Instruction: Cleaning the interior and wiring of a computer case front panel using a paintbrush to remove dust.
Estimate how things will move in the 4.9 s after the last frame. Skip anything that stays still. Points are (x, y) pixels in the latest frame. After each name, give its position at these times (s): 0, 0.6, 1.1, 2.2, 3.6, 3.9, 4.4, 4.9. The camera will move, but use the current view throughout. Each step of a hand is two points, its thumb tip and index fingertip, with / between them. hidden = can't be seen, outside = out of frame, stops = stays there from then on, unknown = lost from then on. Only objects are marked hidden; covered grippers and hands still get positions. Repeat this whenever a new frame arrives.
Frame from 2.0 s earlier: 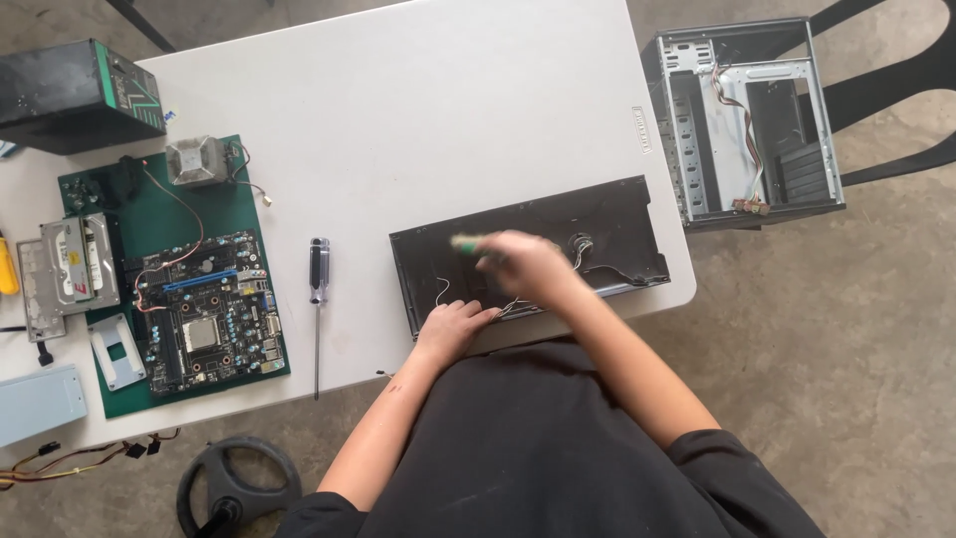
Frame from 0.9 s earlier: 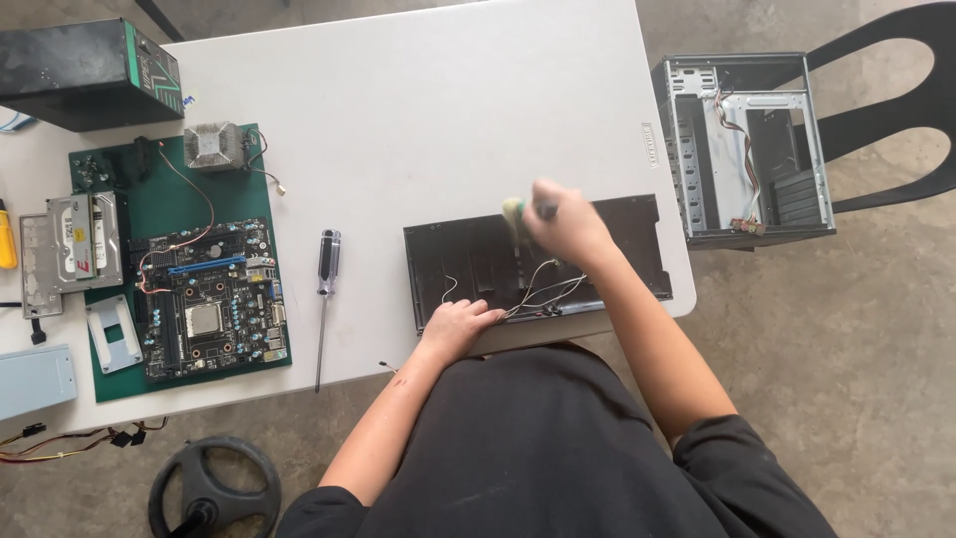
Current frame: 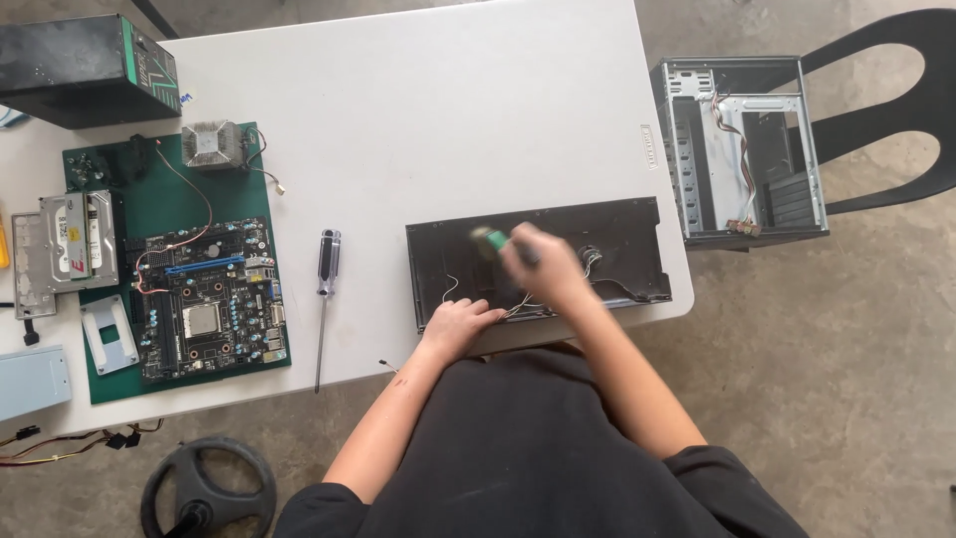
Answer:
black computer case front panel with wires: (538, 265) (537, 263) (531, 261) (533, 261) (601, 147) (614, 158) (598, 156) (573, 163)
paintbrush with green and black handle: (502, 242) (510, 267) (617, 225) (662, 229) (642, 249) (636, 251) (638, 261) (637, 270)
left hand: (490, 319)/(498, 316) (490, 316)/(497, 314) (486, 316)/(498, 312) (484, 317)/(494, 313) (508, 202)/(510, 205) (514, 210)/(512, 216) (501, 211)/(496, 217) (486, 218)/(485, 230)
right hand: (508, 251)/(516, 250) (519, 269)/(527, 269) (621, 227)/(628, 228) (664, 239)/(666, 237) (634, 253)/(635, 238) (626, 244)/(632, 241) (638, 251)/(636, 255) (634, 255)/(634, 266)

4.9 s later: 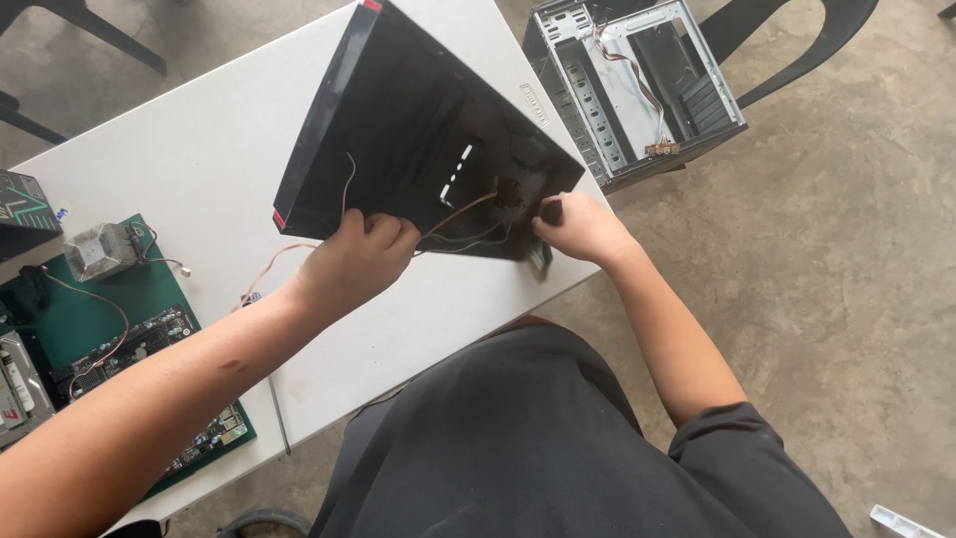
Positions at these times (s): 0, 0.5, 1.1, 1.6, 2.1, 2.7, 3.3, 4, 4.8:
black computer case front panel with wires: (436, 154) (416, 176) (413, 182) (410, 184) (425, 195) (419, 189) (402, 183) (394, 181) (317, 178)
paintbrush with green and black handle: (545, 235) (542, 258) (541, 230) (555, 234) (541, 243) (542, 243) (516, 238) (546, 227) (651, 203)
left hand: (370, 237)/(373, 249) (352, 255)/(362, 267) (355, 261)/(363, 274) (350, 261)/(357, 276) (367, 261)/(367, 275) (365, 261)/(369, 269) (353, 258)/(367, 263) (344, 257)/(360, 261) (275, 297)/(279, 270)
right hand: (536, 222)/(542, 232) (530, 246)/(539, 253) (543, 229)/(541, 234) (555, 223)/(555, 234) (532, 218)/(545, 224) (534, 232)/(539, 236) (535, 255)/(523, 242) (560, 234)/(553, 225) (659, 209)/(659, 206)

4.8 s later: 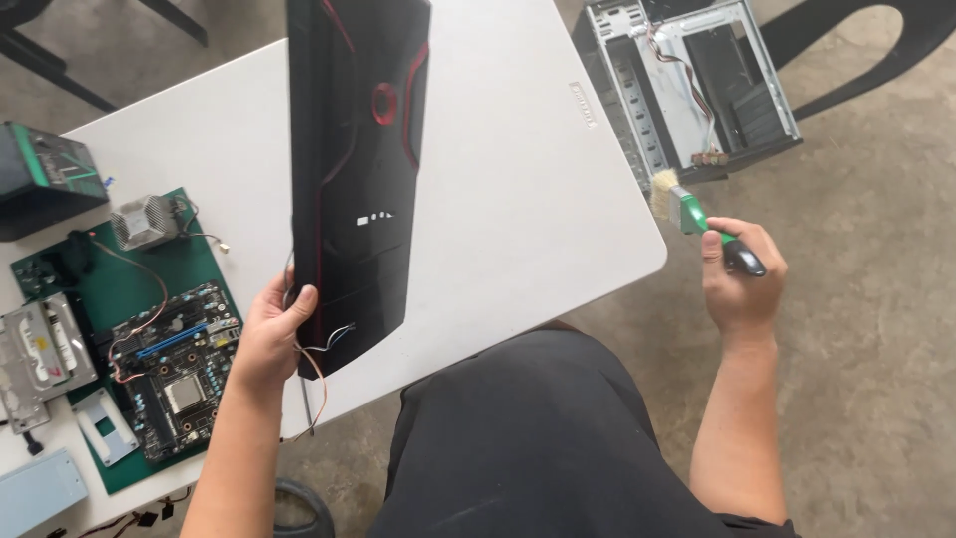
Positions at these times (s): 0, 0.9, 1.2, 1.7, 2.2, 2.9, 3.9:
black computer case front panel with wires: (360, 172) (458, 230) (468, 232) (483, 244) (464, 227) (460, 238) (462, 241)
paintbrush with green and black handle: (702, 223) (569, 234) (564, 239) (566, 243) (574, 235) (504, 224) (455, 226)
left hand: (312, 289)/(316, 262) (357, 337)/(368, 313) (363, 335)/(375, 313) (408, 360)/(414, 331) (411, 343)/(417, 324) (424, 312)/(438, 301) (429, 317)/(438, 303)
right hand: (711, 230)/(710, 226) (567, 196)/(571, 188) (502, 201)/(596, 126) (534, 208)/(586, 139) (555, 194)/(574, 156) (524, 241)/(518, 225) (456, 246)/(454, 231)

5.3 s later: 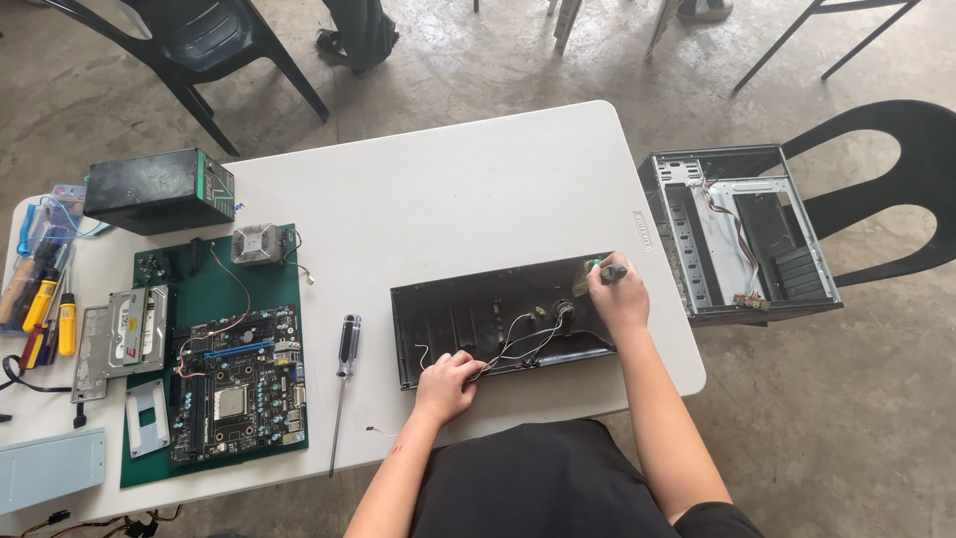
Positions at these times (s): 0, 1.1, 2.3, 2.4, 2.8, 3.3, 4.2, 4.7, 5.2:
paintbrush with green and black handle: (597, 272) (605, 266) (573, 287) (572, 291) (586, 291) (605, 318) (606, 320) (608, 316) (549, 306)
left hand: (475, 384)/(483, 370) (477, 386)/(484, 370) (476, 383)/(484, 370) (477, 385)/(483, 369) (418, 356)/(428, 340) (452, 364)/(444, 337) (445, 372)/(418, 344) (437, 385)/(437, 385) (434, 383)/(437, 388)
right hand: (598, 271)/(600, 272) (596, 260)/(614, 281) (555, 282)/(567, 292) (554, 285)/(565, 295) (567, 286)/(580, 301) (588, 312)/(592, 303) (591, 313)/(598, 323) (592, 311)/(600, 306) (543, 301)/(540, 286)

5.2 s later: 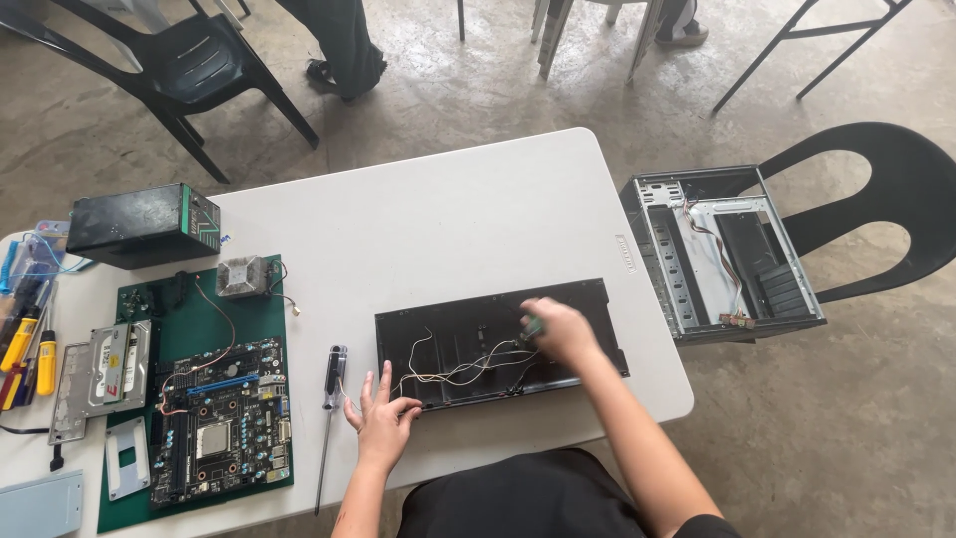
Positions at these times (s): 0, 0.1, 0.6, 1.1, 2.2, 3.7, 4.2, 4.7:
black computer case front panel with wires: (499, 344) (499, 344) (497, 334) (505, 326) (494, 327) (492, 326) (490, 323) (493, 315)
paintbrush with green and black handle: (533, 327) (578, 295) (567, 280) (555, 300) (544, 289) (536, 350) (525, 346) (488, 368)
left hand: (419, 409)/(422, 414) (419, 408)/(423, 411) (423, 402)/(425, 405) (469, 410)/(460, 387) (483, 380)/(466, 388) (485, 376)/(465, 385) (481, 376)/(463, 383) (439, 390)/(436, 390)
right hand: (527, 323)/(523, 307) (568, 290)/(568, 282) (564, 284)/(561, 268) (553, 292)/(554, 278) (534, 297)/(529, 281) (535, 369)/(530, 352) (522, 356)/(511, 337) (497, 381)/(471, 374)

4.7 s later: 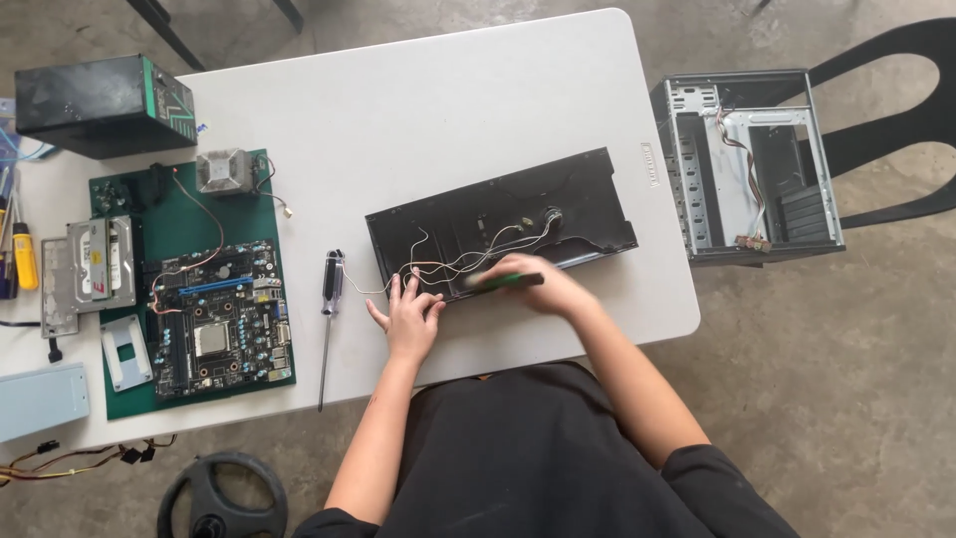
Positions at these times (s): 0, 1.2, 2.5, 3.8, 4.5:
paintbrush with green and black handle: (497, 281) (479, 258) (445, 265) (429, 238) (408, 270)
left hand: (443, 302)/(440, 302) (448, 304)/(438, 301) (404, 214)/(392, 176) (389, 285)/(386, 275) (389, 284)/(389, 274)
right hand: (506, 295)/(480, 286) (461, 278)/(454, 261) (436, 275)/(423, 257) (410, 249)/(401, 227) (397, 294)/(412, 275)

